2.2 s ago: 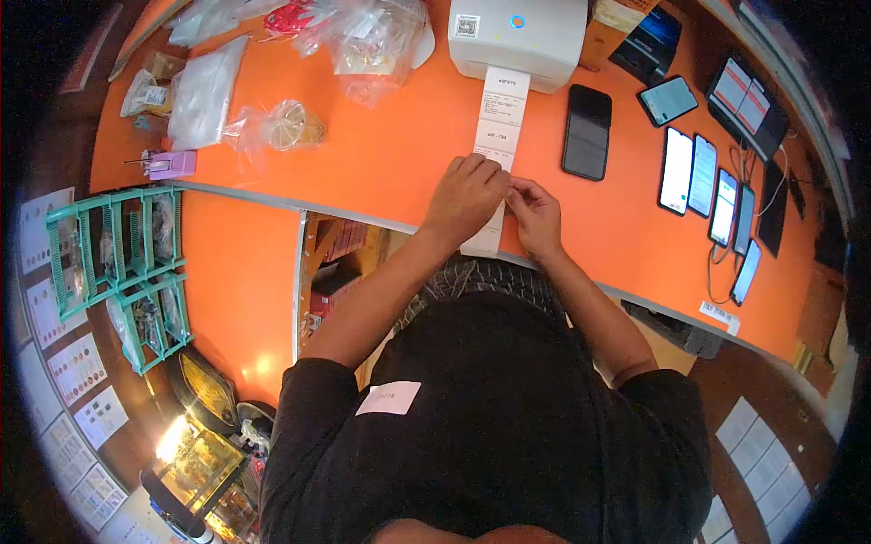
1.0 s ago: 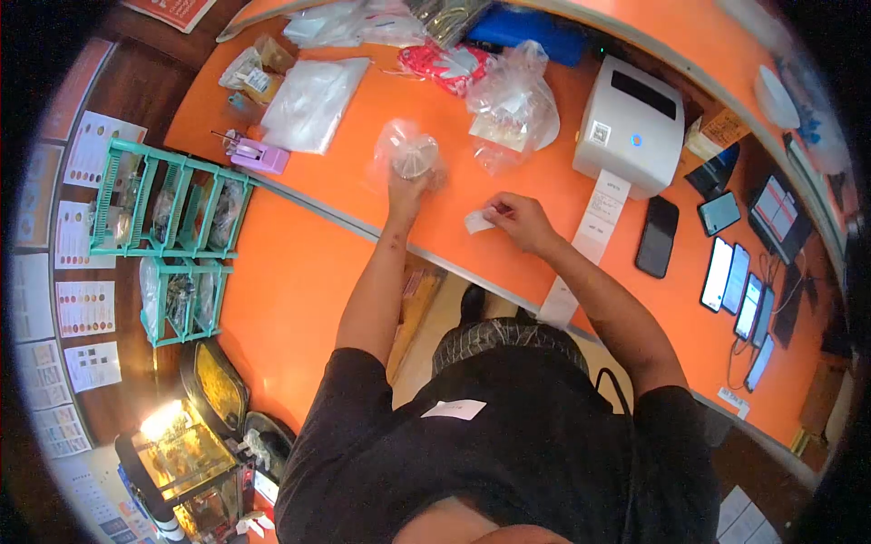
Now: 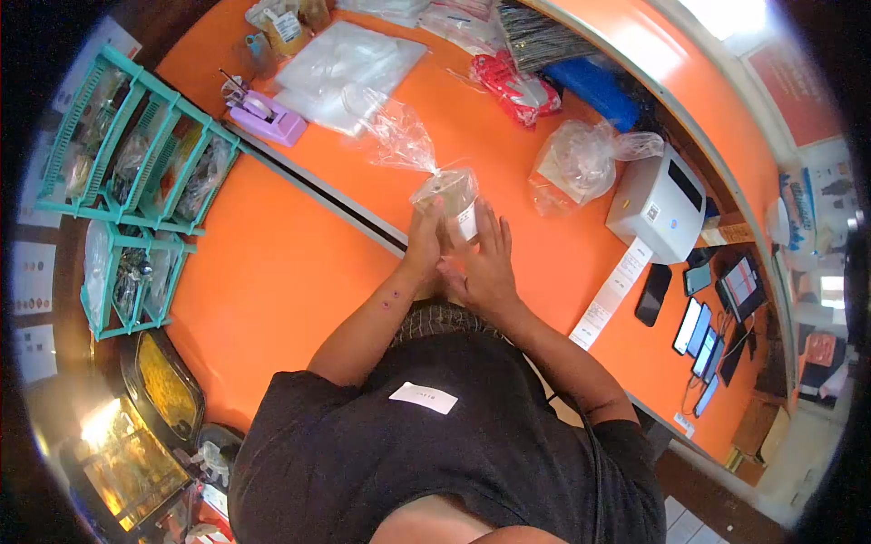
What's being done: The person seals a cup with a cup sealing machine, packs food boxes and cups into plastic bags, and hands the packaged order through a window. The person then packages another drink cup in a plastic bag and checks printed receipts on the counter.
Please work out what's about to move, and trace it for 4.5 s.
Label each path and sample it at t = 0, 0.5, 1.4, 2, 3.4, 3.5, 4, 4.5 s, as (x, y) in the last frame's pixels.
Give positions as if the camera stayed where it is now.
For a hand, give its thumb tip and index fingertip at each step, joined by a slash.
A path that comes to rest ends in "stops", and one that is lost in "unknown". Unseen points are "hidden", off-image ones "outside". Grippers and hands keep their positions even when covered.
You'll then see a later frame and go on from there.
drink cup in clear plastic bag: (448, 205) (420, 163) (413, 148) stops
clear plastic bag: hidden hidden hidden (357, 73) outside (448, 2) (404, 89) (433, 115)
left hand: (439, 197)/(454, 186) (442, 177)/(419, 149) (318, 431)/(308, 430) (307, 453)/(306, 450) (342, 57)/(349, 67) (344, 62)/(354, 67) (338, 68)/(334, 72) (328, 80)/(331, 86)
right hand: (441, 265)/(451, 219) (479, 286)/(481, 263) (308, 105)/(317, 106) (339, 63)/(336, 57) outside outside (347, 25)/(366, 17) (372, 42)/(365, 36)

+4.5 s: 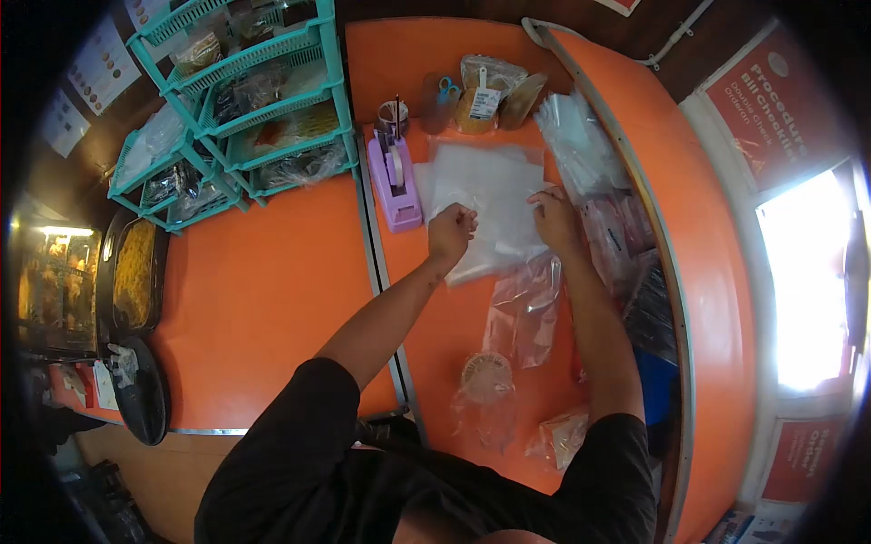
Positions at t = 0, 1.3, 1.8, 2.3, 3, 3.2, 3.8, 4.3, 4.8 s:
clear plastic bag: (521, 299) (264, 267) (252, 282) stops
clear plastic bag: hidden (487, 210) (481, 207) (566, 227) (180, 428) (210, 442) (293, 494) (347, 536) (332, 509)
left hand: (474, 213)/(470, 220) (260, 261)/(255, 258) (440, 291)/(448, 274) (489, 260)/(487, 227) (174, 427)/(173, 402) (192, 407)/(187, 383) (276, 478)/(281, 482) outside (312, 510)/(312, 496)
right hand: (537, 210)/(537, 197) (484, 236)/(497, 218) (511, 211)/(513, 215) (613, 113)/(609, 132) (213, 430)/(209, 405) (226, 448)/(228, 445) (302, 517)/(297, 513) (372, 516)/(373, 516) outside/(329, 539)

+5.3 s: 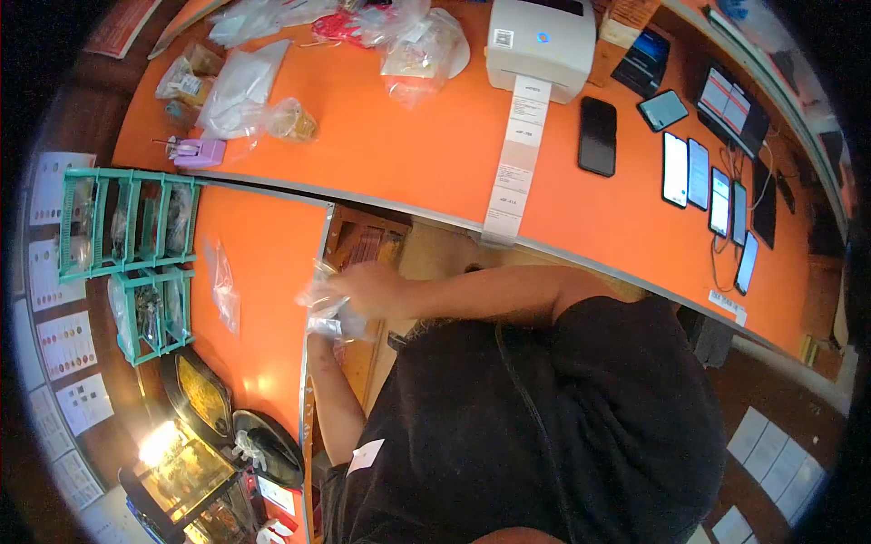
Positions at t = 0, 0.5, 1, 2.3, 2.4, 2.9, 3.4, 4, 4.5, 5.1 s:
clear plastic bag: (333, 306) (344, 322) (290, 330) (321, 294) (321, 294) (295, 347) (294, 319) stops
left hand: (319, 286)/(320, 272) (330, 315)/(328, 305) (301, 332)/(305, 318) (345, 309)/(339, 297) (317, 317)/(316, 307) (287, 366)/(265, 369) (273, 365)/(251, 375) (260, 408)/(254, 407) (256, 412)/(251, 410) (146, 388)/(139, 396)
right hand: (350, 302)/(340, 296) (369, 286)/(380, 278) (300, 300)/(307, 299) (282, 249)/(282, 228) (307, 279)/(302, 255) (255, 305)/(261, 288) (259, 352)/(253, 357) (120, 361)/(114, 353) (104, 352)/(101, 350) (87, 336)/(99, 324)

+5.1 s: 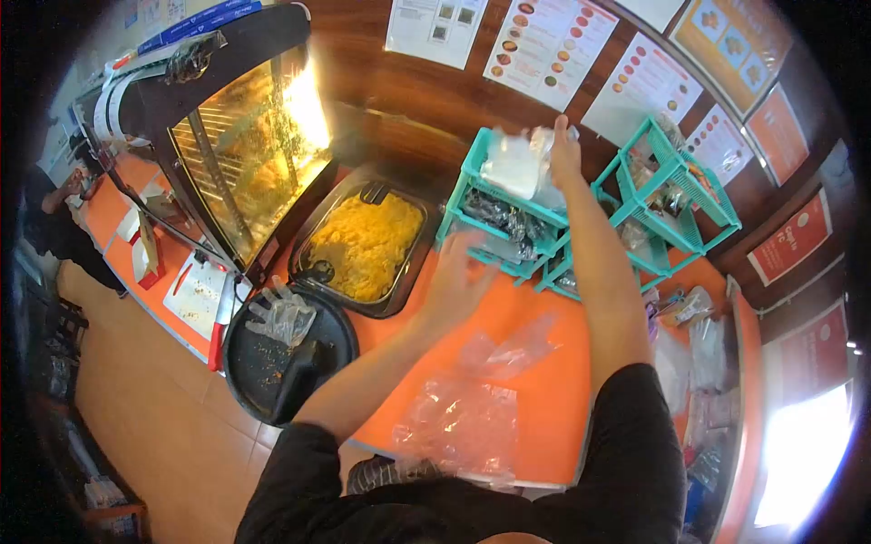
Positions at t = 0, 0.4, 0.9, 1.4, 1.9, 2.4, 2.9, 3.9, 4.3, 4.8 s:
small thin clear plastic bag: (542, 152) (566, 165) (582, 238) (565, 295) (510, 331) (446, 365) (394, 387) (509, 178) (501, 231) (419, 343)
round clear plastic lid: hidden hidden hidden hidden hidden hidden hidden (560, 175) (561, 276) (510, 515)
left hand: (490, 267)/(480, 237) (523, 186)/(516, 170) (563, 224)/(557, 188) (545, 316)/(545, 302) (453, 315)/(456, 316) (410, 346)/(412, 340) (363, 375)/(365, 372) (518, 154)/(519, 162) (508, 195)/(515, 205) (385, 367)/(389, 357)
right hand: (562, 118)/(548, 134) (609, 127)/(583, 133) (626, 178)/(598, 202) (613, 279)/(582, 278) (585, 350)/(586, 341) (518, 286)/(525, 274) (538, 134)/(542, 132) (589, 172)/(589, 173) (559, 272)/(560, 255) (516, 509)/(492, 496)

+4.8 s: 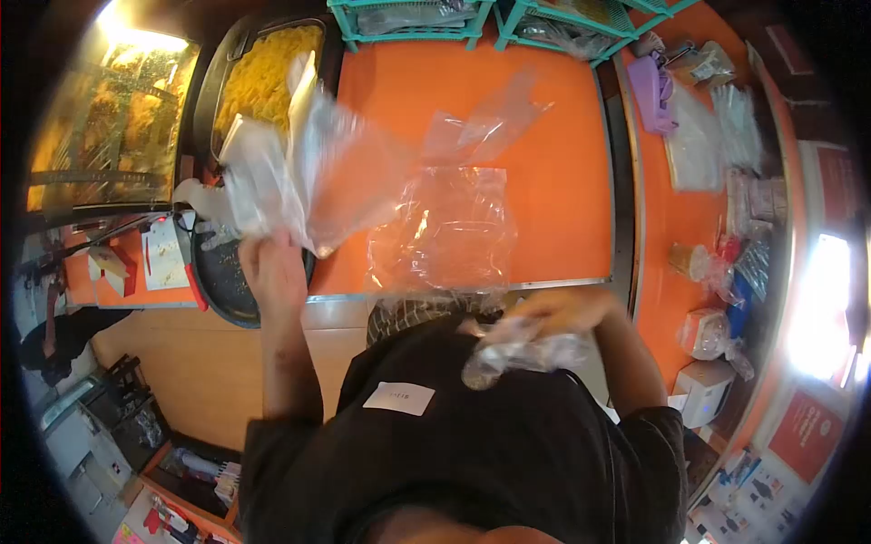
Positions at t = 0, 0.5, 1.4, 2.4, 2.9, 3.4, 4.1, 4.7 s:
small thin clear plastic bag: (299, 170) (397, 241) (555, 192) (566, 213) (560, 215) (559, 230) (562, 233) (574, 209)
round clear plastic lid: (524, 354) (432, 195) stops
left hand: (269, 224)/(269, 209) (407, 268)/(406, 261) (433, 55)/(428, 31) outside outside outside outside unknown
right hand: (528, 345)/(496, 329) (431, 193)/(439, 173) (586, 181)/(582, 169) (584, 220)/(588, 209) (575, 224)/(578, 211) (587, 224)/(583, 220) (594, 227)/(589, 226) (601, 190)/(590, 191)

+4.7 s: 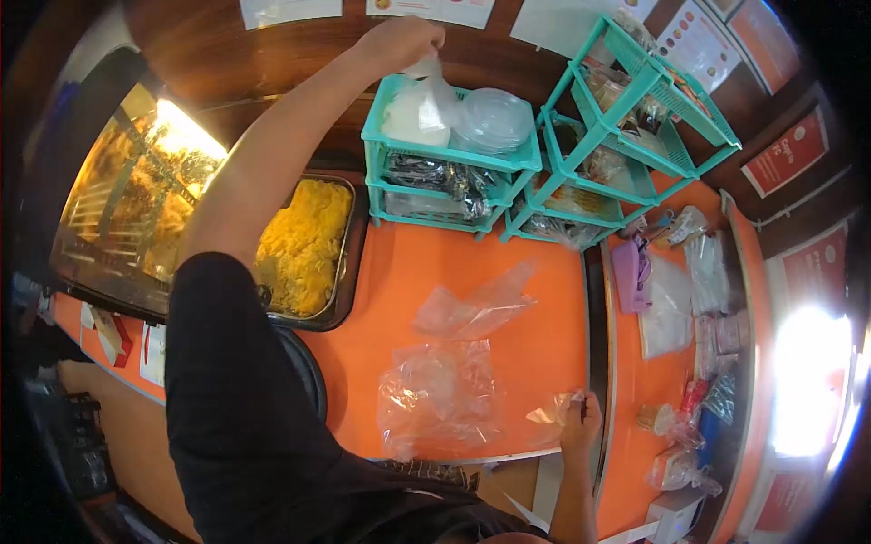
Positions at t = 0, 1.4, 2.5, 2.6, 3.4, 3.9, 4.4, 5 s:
clear plastic bag: (474, 305) (474, 305) (553, 338) (555, 343) (527, 381) (557, 358) (526, 398) (544, 384)
small thin clear plastic bag: (555, 412) (572, 218) (615, 394) (628, 397) (637, 440) (618, 450) (603, 432) (605, 445)
left hand: (434, 47)/(426, 42) (552, 220)/(539, 160) (595, 370)/(604, 366) (598, 376)/(607, 374) (618, 416)/(621, 394) (631, 431)/(617, 428) (567, 409)/(566, 411) (623, 434)/(617, 427)
right hand: (578, 397)/(570, 397) (578, 186)/(568, 184) (632, 382)/(620, 369) (639, 386)/(634, 365) (645, 416)/(618, 423) (625, 414)/(616, 413) (597, 406)/(606, 403) (598, 415)/(585, 410)

